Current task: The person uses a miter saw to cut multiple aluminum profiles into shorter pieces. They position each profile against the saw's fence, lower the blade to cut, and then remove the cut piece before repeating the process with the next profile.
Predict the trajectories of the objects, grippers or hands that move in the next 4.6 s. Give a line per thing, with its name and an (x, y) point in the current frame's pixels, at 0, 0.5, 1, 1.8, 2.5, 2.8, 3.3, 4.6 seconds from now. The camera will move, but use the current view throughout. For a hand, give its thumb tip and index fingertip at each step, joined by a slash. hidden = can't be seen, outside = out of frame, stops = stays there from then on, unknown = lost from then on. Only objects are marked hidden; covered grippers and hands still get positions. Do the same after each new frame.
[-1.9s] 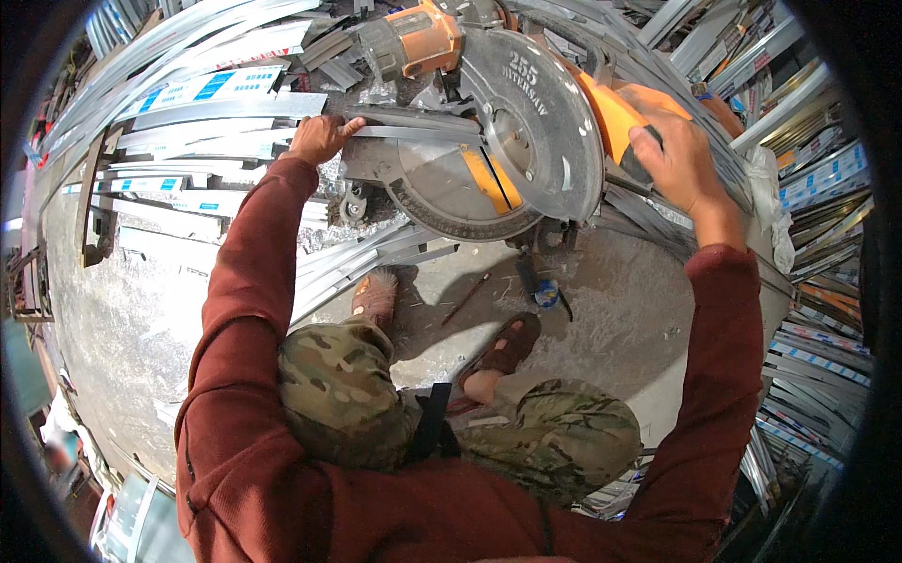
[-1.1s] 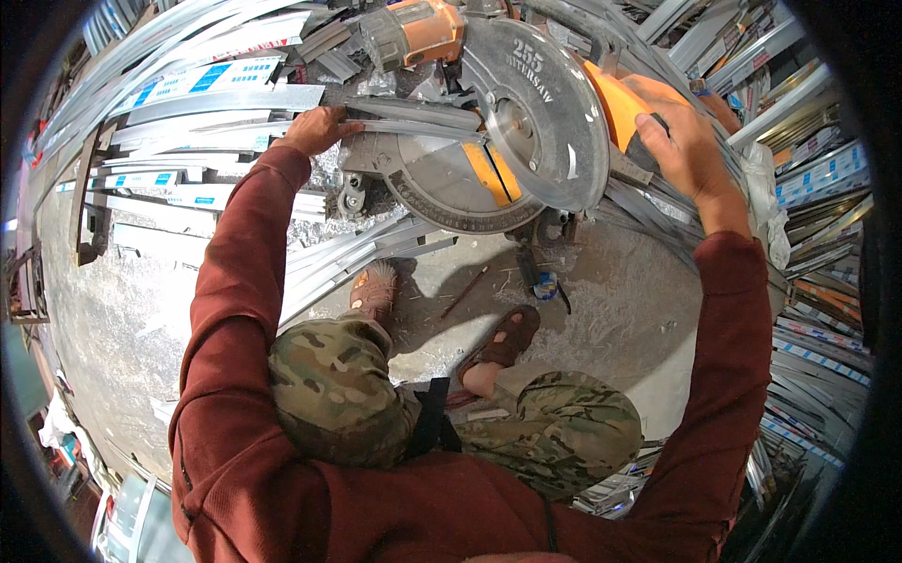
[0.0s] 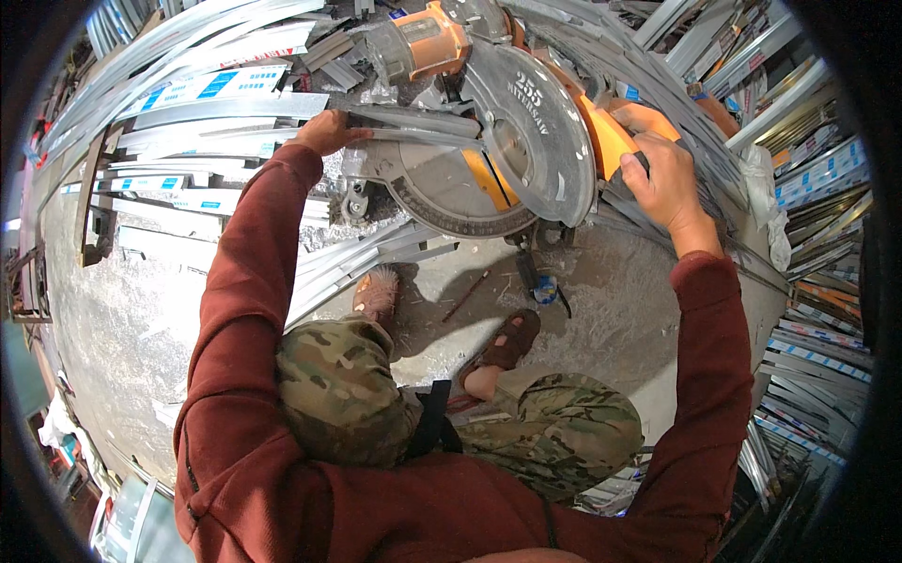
orange and gray miter saw head: (533, 124) (530, 126) (532, 132) (534, 130) (569, 86) (576, 88) (584, 91) (533, 110)
thin aluminum profile: (327, 132) (326, 133) (328, 131) (328, 132) (257, 347) (265, 391) hidden hidden
thin aluminum profile: hidden hidden hidden hidden hidden hidden (286, 300) (329, 128)
left hand: (372, 132)/(343, 134) (370, 132)/(343, 133) (372, 132)/(344, 135) (372, 132)/(343, 132) (273, 332)/(270, 315) (270, 393)/(272, 387) (300, 290)/(298, 283) (362, 129)/(334, 128)
right hand: (623, 157)/(633, 151) (617, 176)/(631, 173) (614, 184)/(629, 179) (616, 178)/(632, 175) (679, 105)/(680, 96) (682, 98)/(680, 97) (690, 108)/(691, 103) (637, 118)/(643, 110)

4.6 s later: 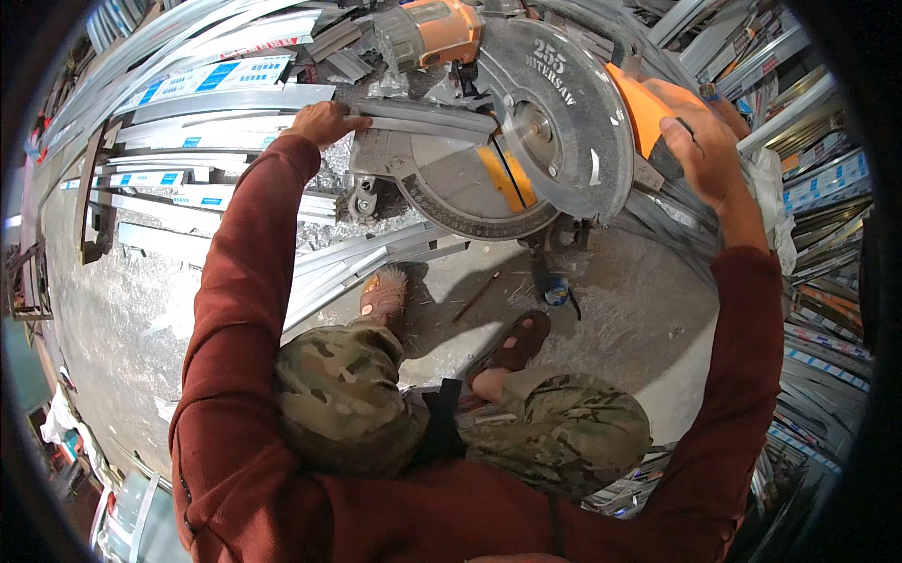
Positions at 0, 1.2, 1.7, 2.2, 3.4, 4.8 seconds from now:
orange and gray miter saw head: (555, 110) (556, 137) (554, 139) (553, 140) (556, 98) (555, 118)
right hand: (664, 125)/(668, 116) (640, 186)/(652, 180) (636, 195)/(648, 189) (634, 198)/(646, 191) (658, 88)/(650, 77) (652, 147)/(653, 139)

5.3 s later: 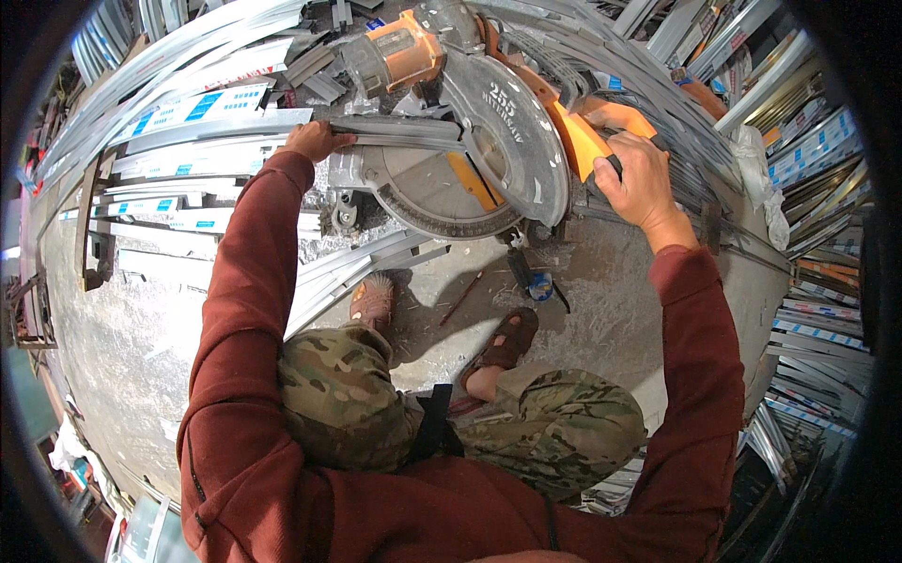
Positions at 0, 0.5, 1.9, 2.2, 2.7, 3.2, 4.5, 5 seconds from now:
orange and gray miter saw head: (509, 128) (507, 130) (499, 114) (542, 91) (563, 79) (557, 82) (507, 104) (507, 109)
thin aluminum profile: (316, 139) (316, 140) (306, 153) (263, 274) (281, 410) hidden hidden hidden
thin aluminum profile: hidden hidden hidden hidden hidden (276, 337) (310, 141) (317, 139)
left hand: (356, 138)/(326, 142) (354, 140)/(327, 143) (349, 147)/(322, 150) (278, 265)/(268, 262) (291, 399)/(287, 395) (288, 325)/(281, 321) (344, 141)/(321, 142) (349, 138)/(323, 142)
right hand: (594, 159)/(612, 157) (593, 167)/(610, 164) (606, 120)/(613, 111) (667, 88)/(655, 74) (678, 80)/(674, 72) (667, 80)/(674, 90) (610, 93)/(602, 73) (606, 111)/(604, 100)

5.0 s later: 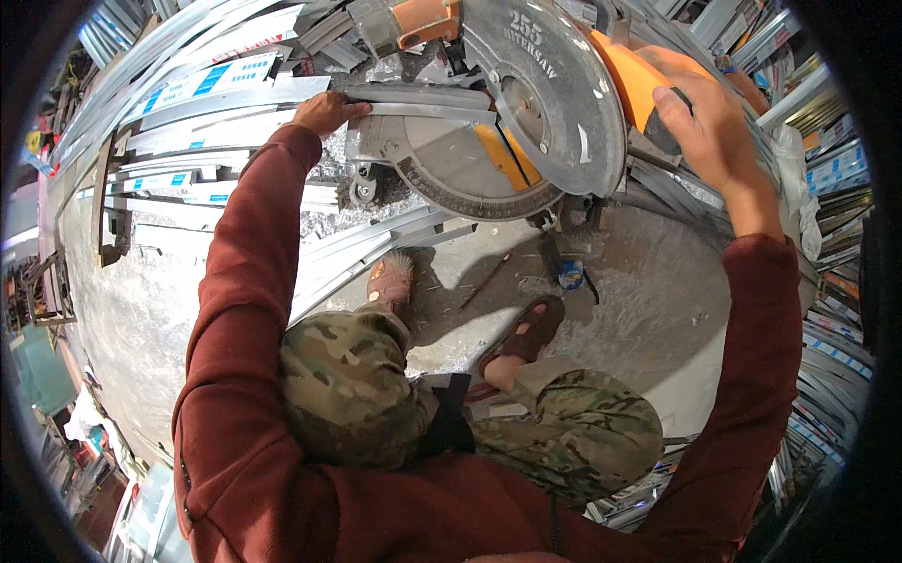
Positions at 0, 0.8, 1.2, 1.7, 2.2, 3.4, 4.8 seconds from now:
orange and gray miter saw head: (544, 82) (543, 110) (542, 112) (542, 114) (543, 114) (543, 83) (542, 84)
right hand: (659, 94)/(656, 82) (639, 161)/(655, 156) (637, 166)/(652, 162) (636, 171)/(651, 163) (637, 169)/(652, 162) (652, 106)/(658, 96) (652, 96)/(650, 82)

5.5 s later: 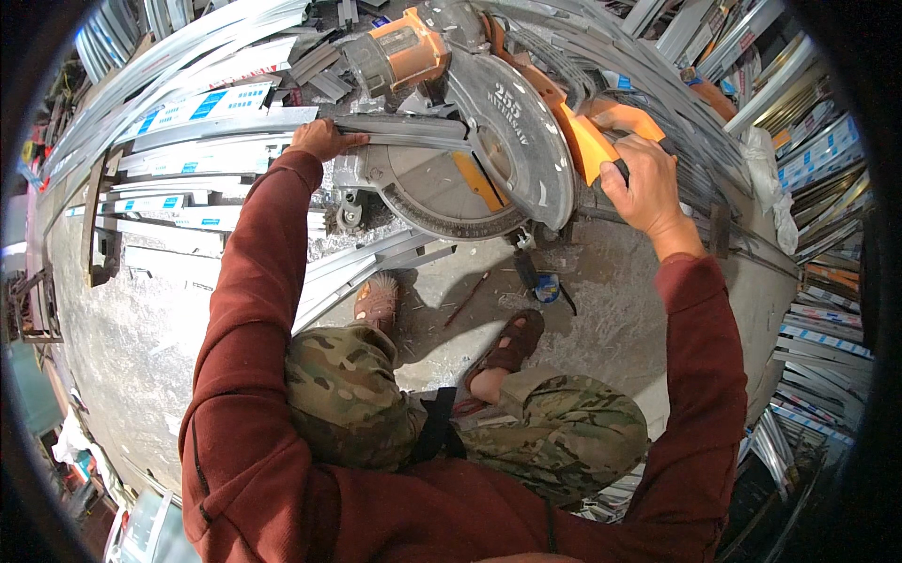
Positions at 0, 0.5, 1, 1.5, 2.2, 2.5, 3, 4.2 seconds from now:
orange and gray miter saw head: (514, 129) (514, 132) (513, 135) (515, 136) (560, 86) (566, 73) (571, 79) (514, 100)
thin aluminum profile: (326, 138) (325, 137) (326, 138) (326, 139) (264, 331) (284, 413) hidden hidden
thin aluminum profile: hidden hidden hidden hidden hidden (278, 340) (286, 335) (305, 175)
left hand: (370, 141)/(332, 145) (368, 140)/(330, 146) (367, 139)/(334, 144) (369, 141)/(336, 139) (276, 313)/(264, 325) (293, 390)/(286, 403) (298, 337)/(291, 332) (334, 175)/(301, 181)
right hand: (602, 166)/(618, 163) (599, 172)/(616, 168) (599, 178)/(617, 175) (600, 178)/(618, 173) (686, 86)/(673, 67) (670, 76)/(671, 80) (680, 78)/(680, 81) (621, 73)/(613, 67)

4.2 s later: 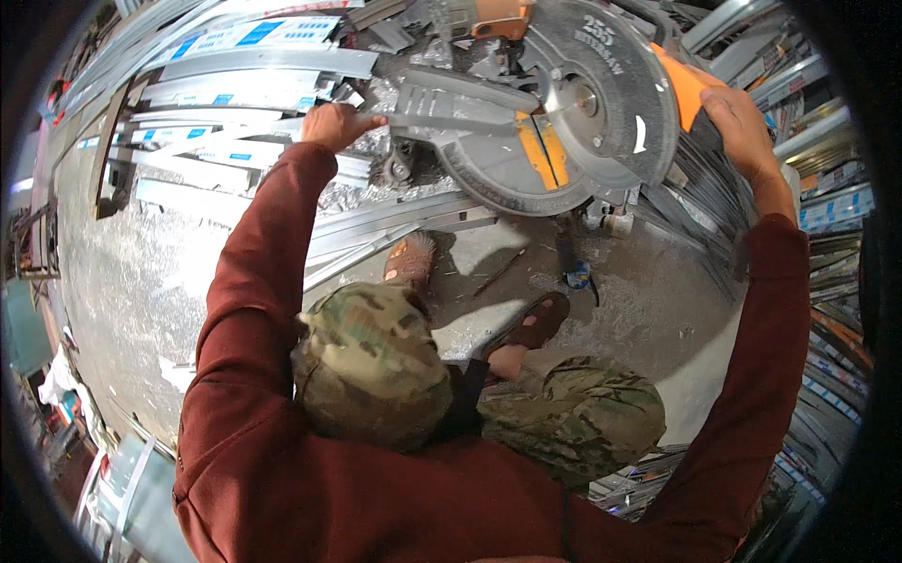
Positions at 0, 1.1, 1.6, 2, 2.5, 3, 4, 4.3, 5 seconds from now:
orange and gray miter saw head: (599, 87) (600, 104) (594, 119) (593, 121) (590, 122) (588, 124) (600, 84) (600, 84) (598, 99)
thin aluminum profile: (352, 120) (375, 86) (374, 85) (374, 84) (373, 84) (371, 85) (368, 103) (376, 90) (380, 87)
left hand: (388, 123)/(348, 126) (416, 90)/(382, 92) (413, 90)/(382, 93) (410, 90)/(383, 95) (414, 92)/(382, 93) (406, 90)/(384, 89) (401, 105)/(384, 103) (418, 96)/(392, 89) (423, 94)/(386, 90)
right hand: (706, 92)/(694, 82) (684, 142)/(687, 134) (667, 177)/(679, 177) (667, 179)/(678, 177) (663, 184)/(676, 183) (660, 188)/(670, 179) (700, 87)/(690, 74) (699, 88)/(685, 73) (689, 134)/(687, 123)

